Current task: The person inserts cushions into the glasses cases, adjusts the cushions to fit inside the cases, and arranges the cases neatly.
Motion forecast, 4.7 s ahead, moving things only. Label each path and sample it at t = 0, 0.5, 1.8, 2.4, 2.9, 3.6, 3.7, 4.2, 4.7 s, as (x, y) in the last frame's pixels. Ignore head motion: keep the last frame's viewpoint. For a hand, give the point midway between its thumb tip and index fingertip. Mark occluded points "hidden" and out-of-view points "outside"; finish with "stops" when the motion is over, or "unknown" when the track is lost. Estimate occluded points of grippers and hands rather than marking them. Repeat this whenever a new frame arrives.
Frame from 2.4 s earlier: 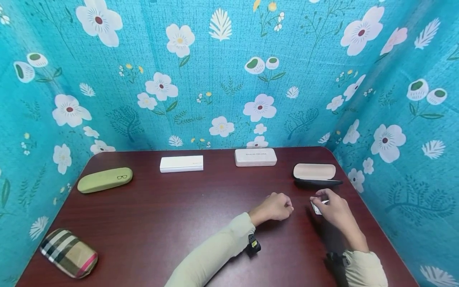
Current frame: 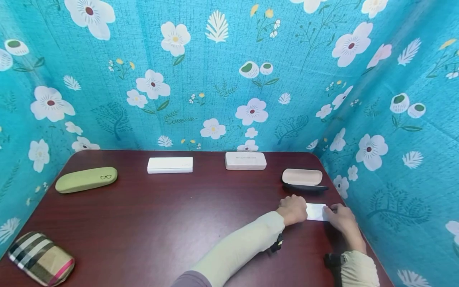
white folded cloth cushion: (316, 212) (317, 212) (317, 211) (309, 206) (308, 188) (306, 174) (306, 175) (306, 177) (306, 180)
left hand: (307, 214) (310, 215) (309, 216) (301, 206) (299, 189) (298, 175) (299, 175) (301, 179) (299, 183)
right hand: (335, 209) (333, 208) (329, 215) (326, 208) (325, 190) (322, 173) (323, 173) (323, 177) (320, 182)

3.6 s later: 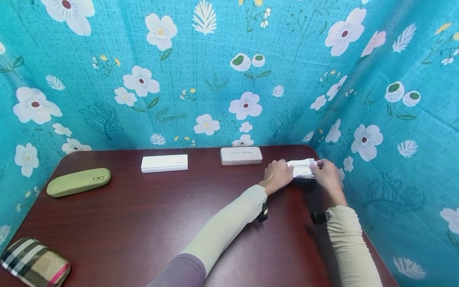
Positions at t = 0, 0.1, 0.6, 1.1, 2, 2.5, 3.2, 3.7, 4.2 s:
left hand: (294, 169) (295, 169) (297, 173) (295, 177) (299, 162) (299, 172) (298, 173) (297, 177) (296, 181)
right hand: (318, 166) (319, 166) (319, 170) (317, 175) (316, 161) (304, 174) (305, 176) (310, 178) (314, 184)

